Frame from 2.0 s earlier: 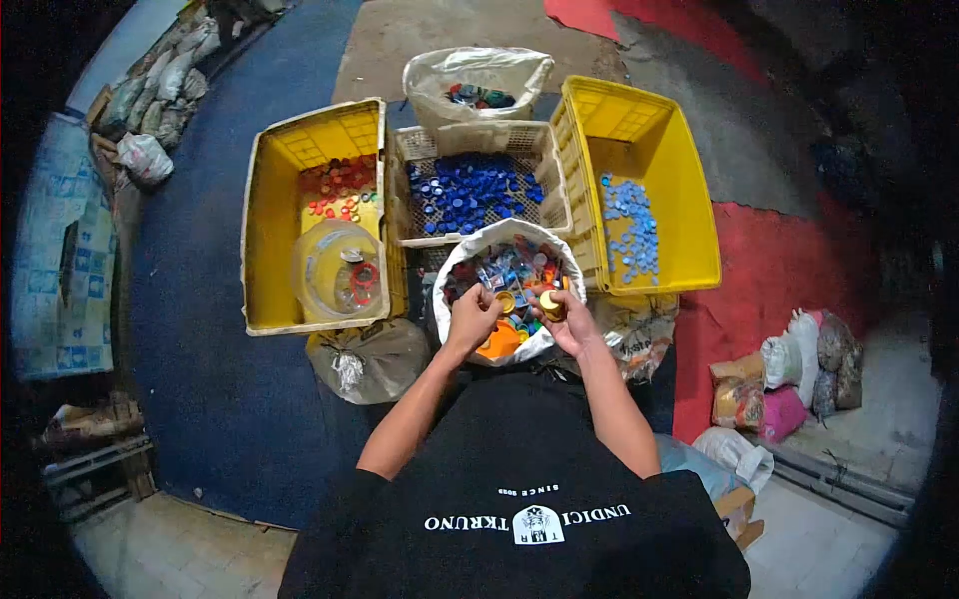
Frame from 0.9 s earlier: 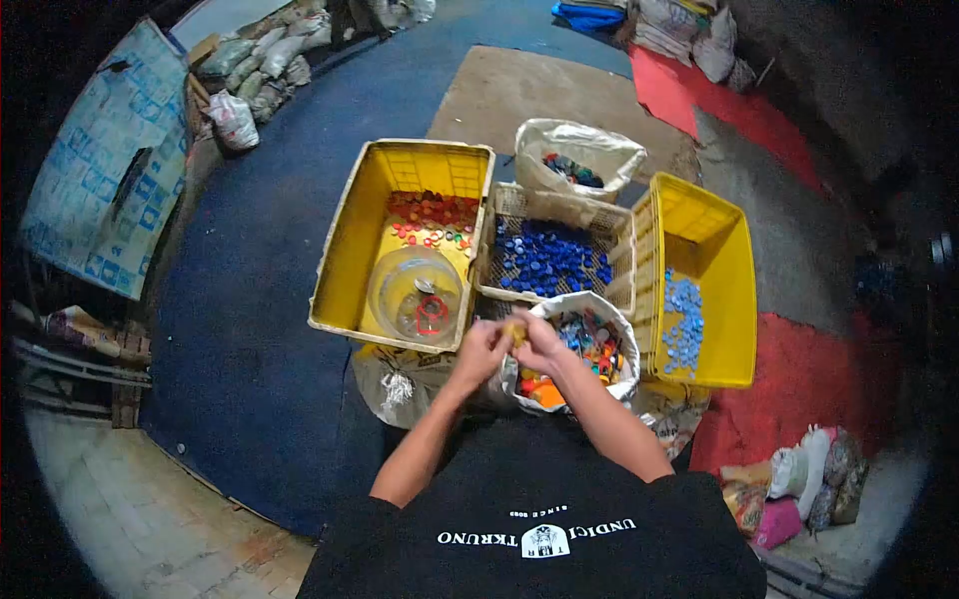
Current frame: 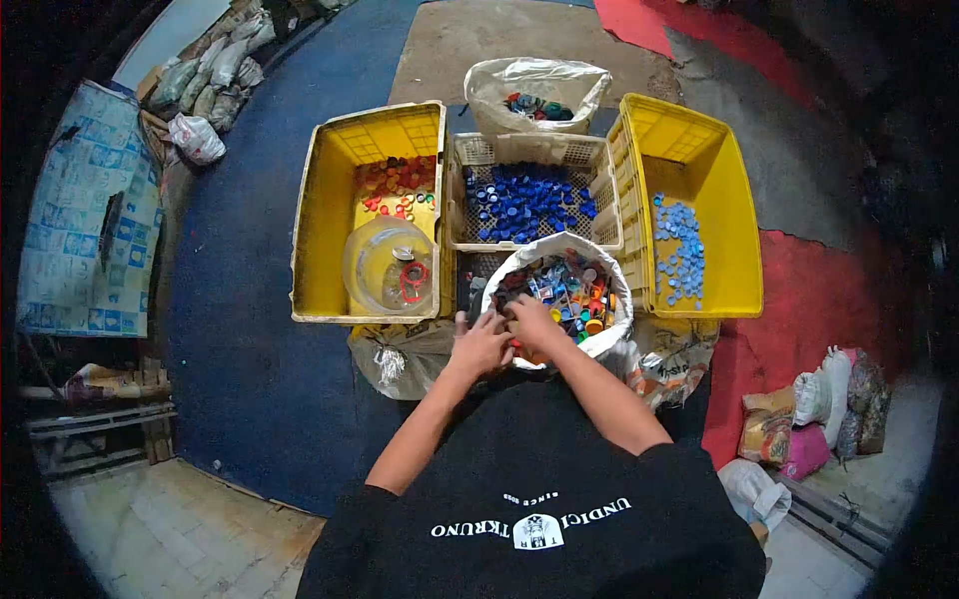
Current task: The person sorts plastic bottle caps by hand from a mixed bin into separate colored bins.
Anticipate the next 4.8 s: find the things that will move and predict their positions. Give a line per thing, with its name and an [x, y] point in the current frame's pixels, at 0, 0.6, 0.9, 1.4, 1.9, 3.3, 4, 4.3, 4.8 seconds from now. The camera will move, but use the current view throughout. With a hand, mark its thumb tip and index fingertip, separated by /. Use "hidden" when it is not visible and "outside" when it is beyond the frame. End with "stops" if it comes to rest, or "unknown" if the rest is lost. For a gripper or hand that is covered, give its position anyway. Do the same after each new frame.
handful of light blue caps: hidden hidden [542, 298] [592, 303] [591, 316] [585, 280] [590, 295] [564, 310] hidden
left hand: [512, 348]/[510, 338] [504, 345]/[495, 340] [515, 325]/[516, 321] [512, 285]/[509, 286] [508, 288]/[513, 284] [578, 297]/[570, 282] [555, 313]/[546, 303] [557, 319]/[559, 312] [684, 245]/[656, 229]
right hand: [511, 324]/[508, 311] [521, 301]/[522, 298] [541, 310]/[544, 287] [604, 302]/[598, 296] [599, 316]/[595, 311] [595, 285]/[591, 268] [593, 298]/[595, 286] [566, 322]/[567, 305] [711, 295]/[708, 285]

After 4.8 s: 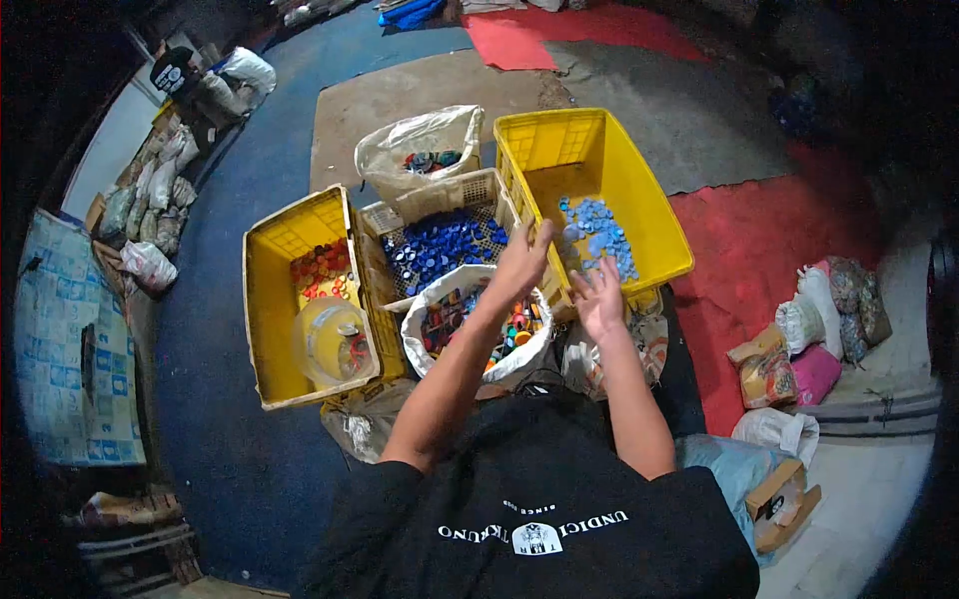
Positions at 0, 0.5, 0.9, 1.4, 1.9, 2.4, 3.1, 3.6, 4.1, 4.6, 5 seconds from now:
large orange lid: [475, 369] [475, 369] [475, 369] [489, 330] [483, 296] stops
handful of red caps: hidden hidden hidden hidden hidden hidden [462, 345] [463, 344] [456, 340] [445, 344] [434, 339]
left hand: [549, 228]/[529, 227] [474, 387]/[462, 380] [462, 407]/[471, 401] [462, 414]/[468, 398] [453, 413]/[465, 400] [452, 421]/[462, 409] [434, 365]/[435, 359] [469, 351]/[469, 340] [458, 352]/[453, 325] [450, 351]/[443, 337] [429, 332]/[442, 333]
right hand: [603, 262]/[604, 256] [501, 320]/[498, 316] [458, 361]/[451, 346] [493, 318]/[497, 309] [461, 371]/[455, 364] [458, 378]/[460, 377] [463, 356]/[467, 353] [472, 354]/[470, 344] [464, 334]/[465, 336] [468, 331]/[473, 332] [440, 349]/[439, 341]

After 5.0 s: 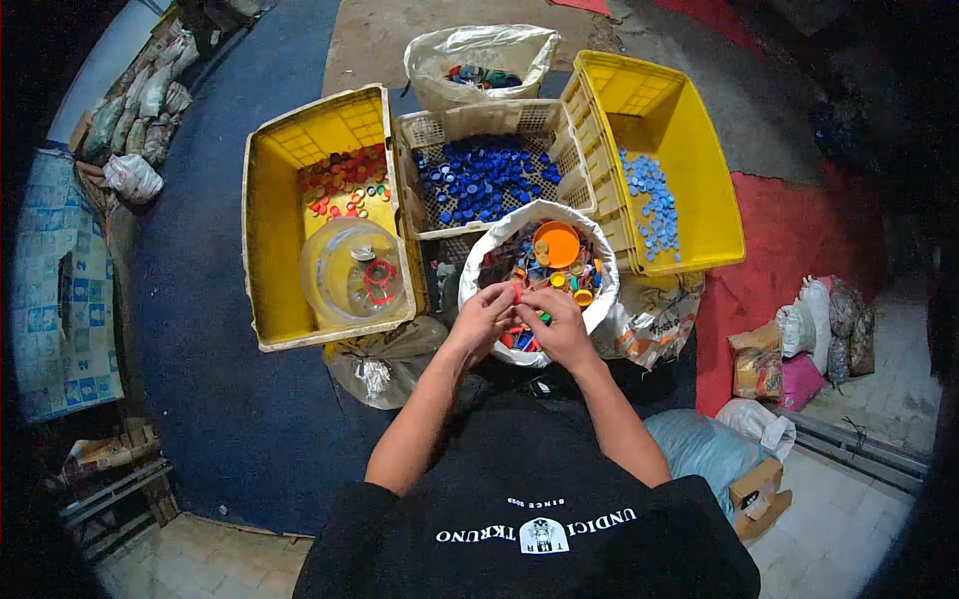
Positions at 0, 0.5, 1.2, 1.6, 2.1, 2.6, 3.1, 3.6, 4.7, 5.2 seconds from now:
handful of red caps: [515, 295] [464, 301] hidden hidden [505, 308] [519, 303] [507, 297] [471, 322] hidden hidden
left hand: [510, 286]/[520, 286] [458, 293]/[467, 289] [483, 304]/[493, 298] [504, 306]/[515, 307] [534, 313]/[532, 302] [542, 316]/[535, 306] [531, 292]/[520, 294] [459, 299]/[483, 300] [495, 361]/[505, 351] [496, 365]/[499, 363]
right hand: [525, 310]/[525, 299] [508, 339]/[510, 331] [532, 321]/[541, 304] [528, 318]/[533, 295] [541, 320]/[543, 293] [548, 324]/[550, 298] [563, 305]/[571, 284] [480, 336]/[474, 303] [516, 327]/[510, 311] [521, 326]/[516, 312]

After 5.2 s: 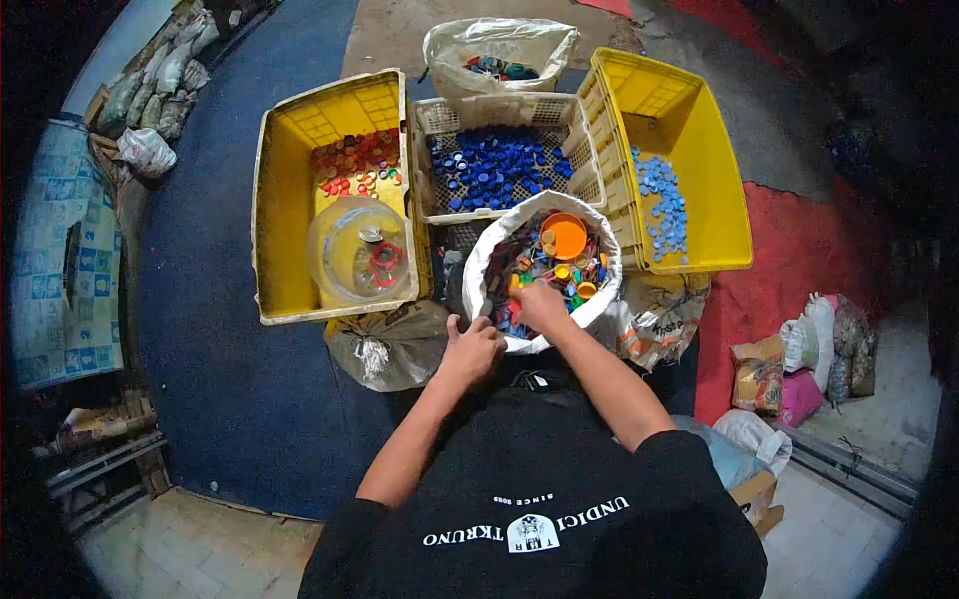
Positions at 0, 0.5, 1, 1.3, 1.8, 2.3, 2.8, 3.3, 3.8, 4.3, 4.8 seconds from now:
stack of light blue caps: hidden hidden hidden hidden hidden [521, 295] [446, 310] [437, 317] [478, 310] [497, 308] [445, 312]
left hand: [495, 350]/[498, 349] [493, 350]/[500, 351] [488, 356]/[498, 353] [490, 351]/[500, 347] [529, 287]/[536, 285] [483, 265]/[512, 267] [429, 290]/[448, 290] [421, 297]/[438, 297] [466, 288]/[486, 290] [492, 283]/[509, 289] [434, 289]/[450, 290]
right hand: [522, 314]/[518, 299] [502, 324]/[501, 312] [496, 316]/[500, 314] [511, 315]/[514, 313] [551, 294]/[561, 278] [503, 308]/[514, 263] [512, 321]/[509, 315] [530, 294]/[532, 281] [530, 289]/[530, 279] [513, 309]/[509, 288] [507, 318]/[507, 317]

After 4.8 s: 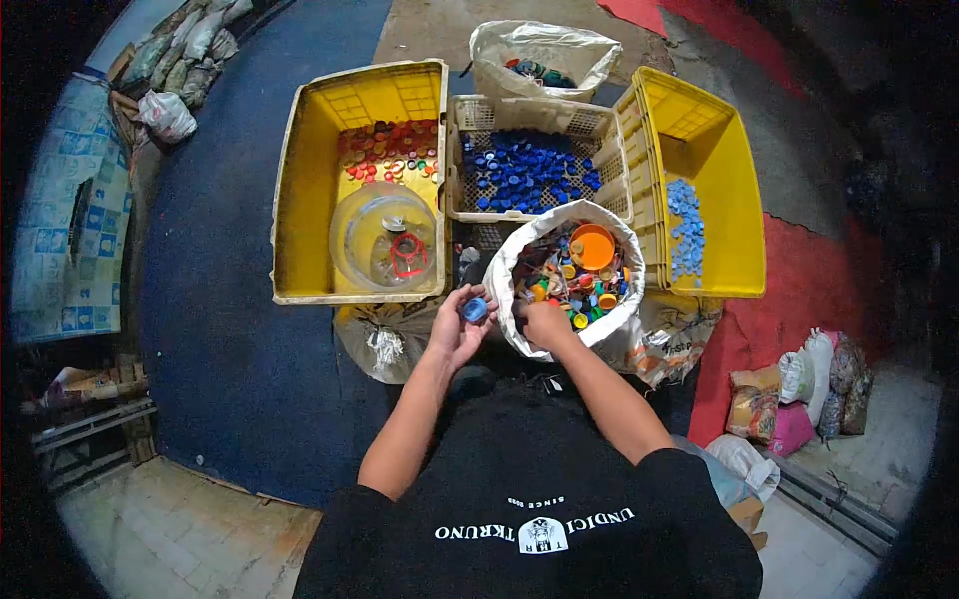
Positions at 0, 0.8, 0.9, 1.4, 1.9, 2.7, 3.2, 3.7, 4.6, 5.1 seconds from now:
stack of light blue caps: [475, 310] [505, 308] [517, 308] [516, 304] [531, 305] hidden hidden hidden hidden hidden
left hand: [466, 286]/[482, 289] [502, 283]/[518, 288] [517, 283]/[531, 288] [518, 281]/[532, 288] [527, 279]/[546, 286] [702, 232]/[691, 233] [568, 362]/[565, 343] [554, 371]/[563, 368] [553, 374]/[557, 365] [552, 323]/[549, 322]
right hand: [530, 322]/[530, 321] [551, 326]/[567, 316] [556, 323]/[574, 314] [582, 311]/[579, 298] [552, 316]/[546, 300] [676, 358]/[682, 348] [598, 310]/[594, 294] [592, 286]/[585, 278] [571, 315]/[566, 308] [584, 292]/[591, 278]

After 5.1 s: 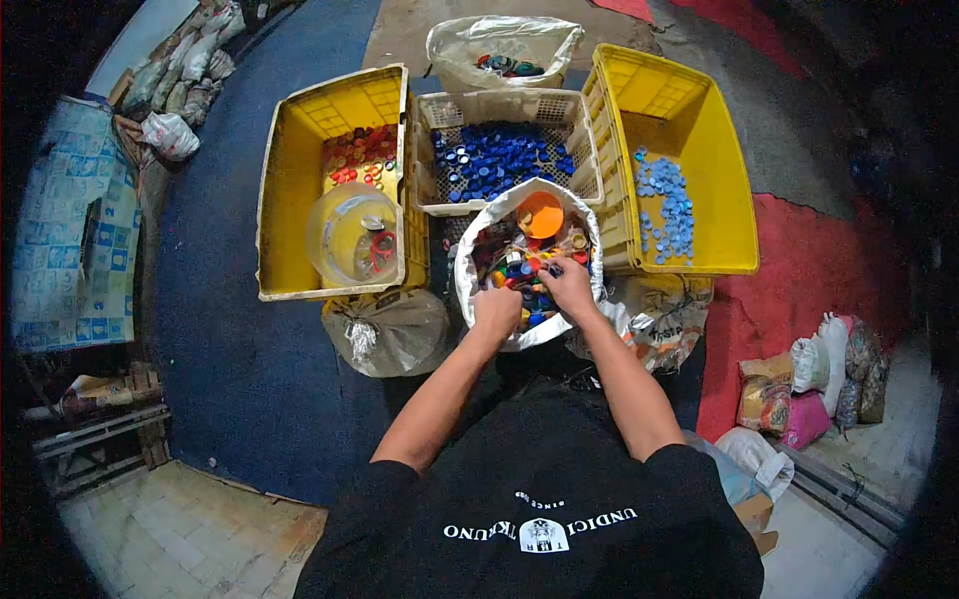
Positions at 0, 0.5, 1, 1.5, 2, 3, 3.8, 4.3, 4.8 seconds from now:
handful of dark blue caps: [553, 270] [570, 273] [560, 277] [549, 282] [538, 288] [553, 301] hidden hidden hidden
left hand: [511, 306]/[508, 305] [529, 304]/[525, 298] [524, 302]/[516, 295] [498, 317]/[496, 297] [527, 304]/[521, 288] [537, 285]/[535, 283] [537, 348]/[523, 332] [516, 341]/[519, 332] [523, 348]/[526, 335]
right hand: [542, 273]/[550, 258] [561, 276]/[564, 263] [550, 294]/[545, 285] [523, 303]/[525, 304] [542, 286]/[545, 279] [560, 274]/[548, 278] [549, 269]/[562, 240] [512, 312]/[511, 285] [547, 217]/[556, 210]

